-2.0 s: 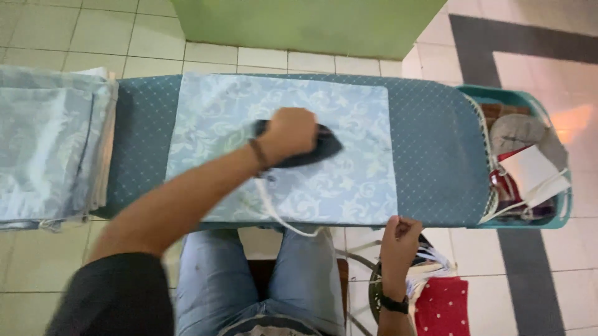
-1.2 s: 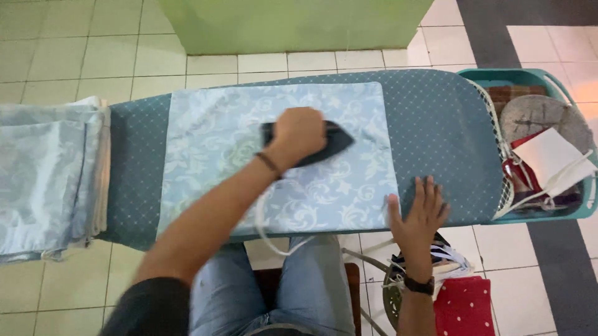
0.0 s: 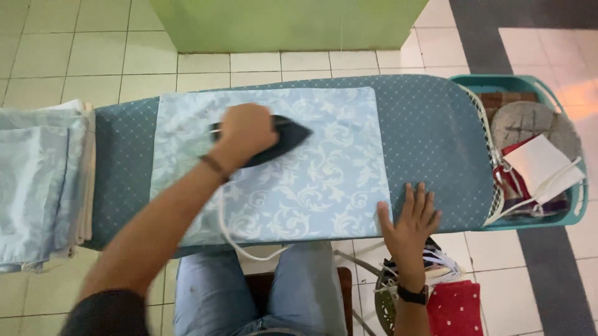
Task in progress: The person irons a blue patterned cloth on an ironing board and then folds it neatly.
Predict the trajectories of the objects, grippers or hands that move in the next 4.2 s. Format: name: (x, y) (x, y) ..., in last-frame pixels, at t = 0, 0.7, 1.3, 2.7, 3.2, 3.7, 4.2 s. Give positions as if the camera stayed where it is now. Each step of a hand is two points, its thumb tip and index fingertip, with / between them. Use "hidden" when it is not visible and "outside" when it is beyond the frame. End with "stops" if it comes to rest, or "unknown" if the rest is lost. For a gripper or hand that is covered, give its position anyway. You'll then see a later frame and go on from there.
black clothes iron with white cord: (260, 139) (241, 133) (227, 126) (196, 165) (197, 158) (188, 192) (189, 150)
left hand: (268, 131)/(259, 133) (245, 113)/(240, 119) (234, 112)/(226, 115) (204, 140)/(184, 138) (201, 120)/(187, 133) (190, 152)/(182, 169) (188, 113)/(182, 123)
right hand: (380, 205)/(409, 187) (378, 206)/(407, 187) (378, 206)/(409, 185) (379, 201)/(406, 182) (295, 188)/(313, 159) (285, 197)/(314, 159) (284, 197)/(315, 159)

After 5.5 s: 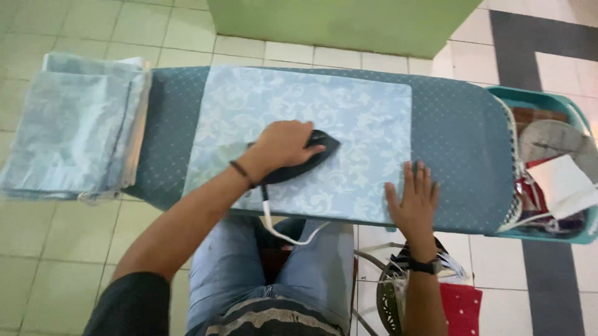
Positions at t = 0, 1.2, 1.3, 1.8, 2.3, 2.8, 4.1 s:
black clothes iron with white cord: (293, 156) (297, 149) (327, 151) (273, 156) (260, 154) (306, 149) (327, 177)
left hand: (324, 148)/(305, 137) (339, 157)/(311, 141) (369, 157)/(345, 141) (310, 154)/(284, 142) (299, 150)/(271, 143) (346, 150)/(321, 140) (367, 183)/(334, 173)
right hand: (386, 186)/(408, 164) (398, 201)/(408, 187) (399, 202)/(408, 188) (387, 218)/(394, 211) (390, 221)/(395, 217) (410, 226)/(412, 227) (312, 272)/(348, 259)

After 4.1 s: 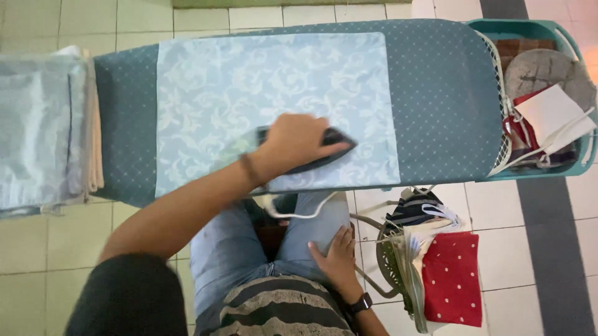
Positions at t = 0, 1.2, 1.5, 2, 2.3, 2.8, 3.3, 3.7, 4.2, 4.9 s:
black clothes iron with white cord: (306, 148) (264, 170) (251, 173) (337, 171) (246, 179) (292, 175) (305, 172) (218, 167) (337, 122) (204, 146)
left hand: (348, 148)/(313, 143) (300, 174)/(271, 162) (285, 181)/(255, 165) (380, 180)/(352, 167) (277, 188)/(249, 171) (332, 185)/(301, 175) (345, 175)/(316, 167) (252, 167)/(219, 160) (383, 115)/(350, 117) (237, 129)/(202, 134)
right hand: (310, 244)/(344, 226) (305, 231)/(346, 216) stops

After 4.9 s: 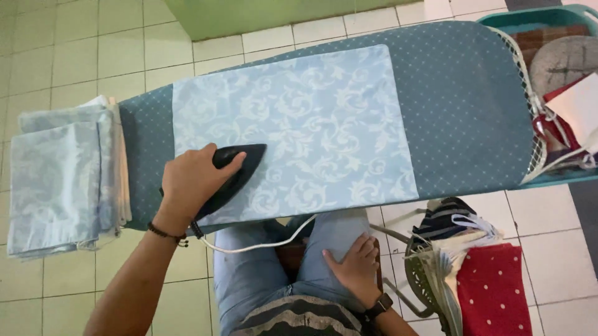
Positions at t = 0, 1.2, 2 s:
black clothes iron with white cord: (217, 180) (227, 169) (332, 126)
left hand: (246, 161)/(215, 168) (256, 150)/(226, 158) (376, 112)/(346, 115)
right hand: (324, 253)/(366, 235) (329, 230)/(371, 223) (345, 213)/(360, 217)

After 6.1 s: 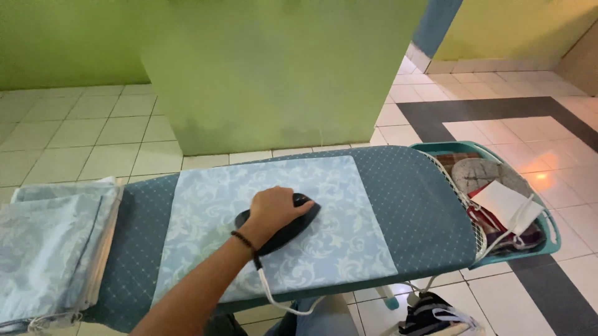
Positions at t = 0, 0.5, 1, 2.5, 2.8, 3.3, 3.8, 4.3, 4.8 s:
black clothes iron with white cord: (278, 222) (232, 255) (289, 214) (265, 227) (247, 226) (322, 195) (236, 237) (232, 218) (311, 177)
left hand: (313, 202)/(286, 211) (265, 234)/(235, 239) (324, 198)/(294, 205) (296, 210)/(268, 219) (281, 212)/(248, 217) (357, 183)/(337, 187) (270, 224)/(242, 226) (265, 194)/(236, 205) (347, 154)/(328, 165)

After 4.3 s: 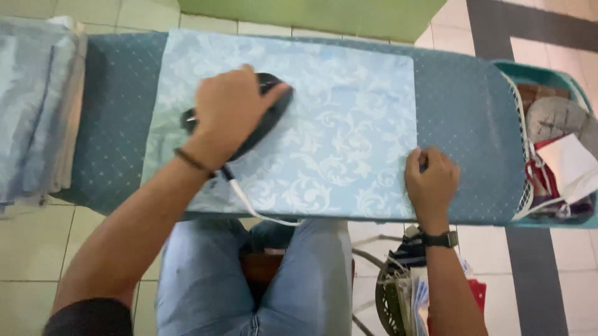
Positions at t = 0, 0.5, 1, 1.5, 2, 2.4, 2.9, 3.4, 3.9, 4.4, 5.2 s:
black clothes iron with white cord: (239, 116) (348, 79) (277, 133) (212, 173) (242, 89) (201, 166) (204, 120) (203, 95) (216, 179) (302, 188) (336, 202)
left hand: (288, 92)/(246, 98) (407, 55)/(378, 65) (320, 101)/(294, 109) (239, 140)/(208, 160) (259, 38)/(240, 41) (220, 127)/(183, 120) (210, 69)/(198, 69) (215, 46)/(180, 25) (260, 166)/(231, 158) (347, 198)/(332, 181) (390, 222)/(360, 207)
right hand: (417, 152)/(418, 169) (418, 154)/(422, 173) (417, 150)/(419, 167) (419, 154)/(421, 165) (416, 148)/(423, 171) (413, 146)/(423, 170) (412, 145)/(420, 172) (415, 143)/(421, 166) (414, 146)/(421, 170) (419, 147)/(420, 163) (463, 252)/(445, 256)

